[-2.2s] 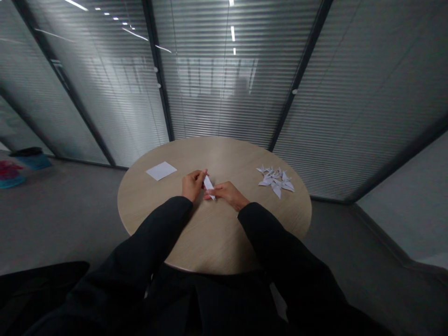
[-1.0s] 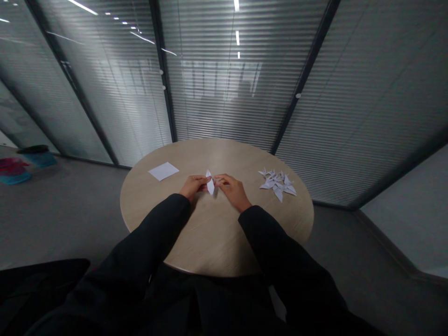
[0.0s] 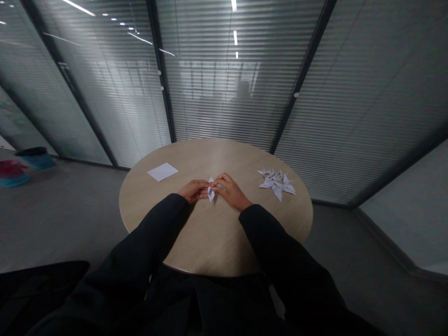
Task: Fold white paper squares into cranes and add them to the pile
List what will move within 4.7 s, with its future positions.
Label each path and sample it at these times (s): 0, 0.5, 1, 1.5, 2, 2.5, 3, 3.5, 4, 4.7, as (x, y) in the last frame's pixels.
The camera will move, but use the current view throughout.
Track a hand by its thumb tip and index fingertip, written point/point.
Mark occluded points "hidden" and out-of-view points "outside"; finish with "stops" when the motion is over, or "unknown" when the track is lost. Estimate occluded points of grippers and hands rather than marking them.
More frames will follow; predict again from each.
left hand: (213, 185)/(213, 185) (213, 187)/(213, 186) (214, 185)/(213, 184) (215, 181)/(216, 184) (219, 189)/(216, 184) (219, 189)/(215, 186) (218, 191)/(214, 181) (220, 192)/(217, 175) (221, 189)/(220, 174) (221, 188)/(221, 185)
right hand: (213, 188)/(209, 187) (211, 191)/(211, 191) (212, 184)/(215, 185) (214, 184)/(219, 184) (216, 185)/(224, 181) (216, 183)/(218, 183) (215, 184)/(217, 184) (219, 180)/(221, 181) (219, 182)/(221, 176) (218, 186)/(217, 184)

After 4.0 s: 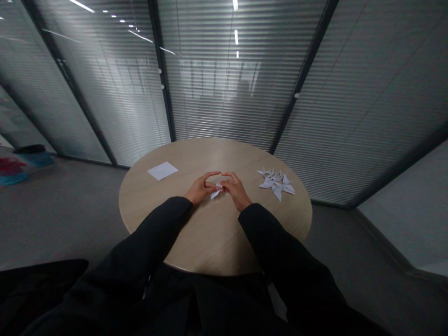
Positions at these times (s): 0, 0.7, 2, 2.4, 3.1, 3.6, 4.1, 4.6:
partly folded white paper crane: (216, 191) (216, 190) (214, 185) (213, 185) (211, 183) (208, 182) (210, 182) (217, 178)
left hand: (221, 189)/(220, 174) (221, 187)/(221, 184) (217, 180)/(215, 181) (214, 178)/(211, 180) (220, 182)/(217, 185) (211, 174)/(211, 179) (212, 174)/(214, 178) (217, 179)/(216, 178)
right hand: (219, 181)/(221, 176) (218, 185)/(217, 183) (215, 183)/(214, 187) (213, 184)/(212, 186) (211, 188)/(212, 191) (211, 190)/(215, 187) (208, 188)/(214, 183) (215, 181)/(217, 181)

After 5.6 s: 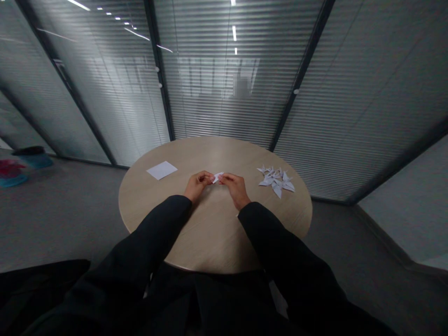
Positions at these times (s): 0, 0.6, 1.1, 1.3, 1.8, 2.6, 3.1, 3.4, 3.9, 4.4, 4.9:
left hand: (216, 178)/(213, 179) (219, 185)/(216, 185) (220, 185)/(216, 186) (220, 187)/(218, 178) (219, 185)/(216, 180) (216, 181)/(214, 176) stops

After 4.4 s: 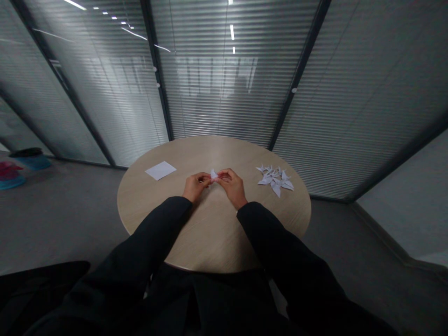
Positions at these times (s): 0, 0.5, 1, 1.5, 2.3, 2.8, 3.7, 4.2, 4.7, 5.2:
right hand: (214, 179)/(218, 174) (215, 178)/(217, 175) (215, 178)/(217, 176) (214, 177)/(215, 178) (212, 181)/(213, 184) (216, 178)/(216, 179) (212, 181)/(211, 173) (214, 180)/(211, 176) (216, 177)/(213, 175) (213, 180)/(217, 177)

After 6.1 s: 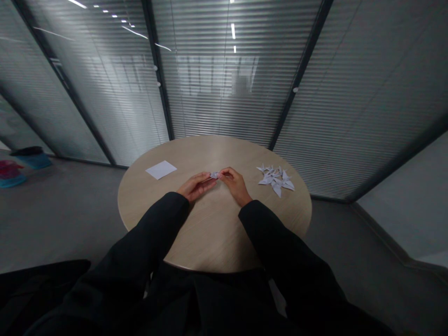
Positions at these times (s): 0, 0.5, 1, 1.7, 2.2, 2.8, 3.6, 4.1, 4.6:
right hand: (218, 174)/(220, 176) (221, 171)/(224, 173) (223, 170)/(225, 172) (220, 173)/(224, 174) (222, 172)/(226, 173) (226, 171)/(229, 172) (220, 174)/(223, 175) (215, 180)/(217, 181) (219, 176)/(217, 179)

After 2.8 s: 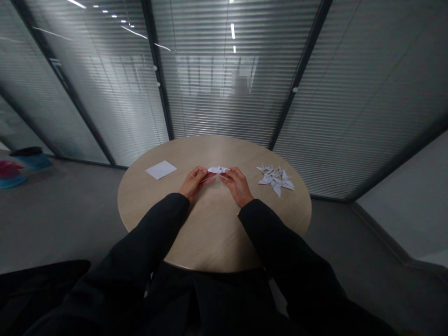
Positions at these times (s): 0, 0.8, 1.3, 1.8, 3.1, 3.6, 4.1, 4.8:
partly folded white paper crane: (218, 171) (217, 174) (214, 180) (214, 176) (213, 182) stops
left hand: (208, 170)/(206, 173) (211, 172)/(209, 172) (215, 180)/(211, 177) (211, 174)/(210, 172) (214, 176)/(213, 178) (211, 175)/(211, 177) (212, 177)/(211, 180) (217, 181)/(214, 183)
right hand: (226, 171)/(229, 172) (220, 174)/(223, 175) (215, 180)/(217, 181) (219, 176)/(217, 179) (220, 180)/(218, 180) (214, 181)/(214, 180) (214, 181)/(215, 179) (217, 179)/(215, 179)

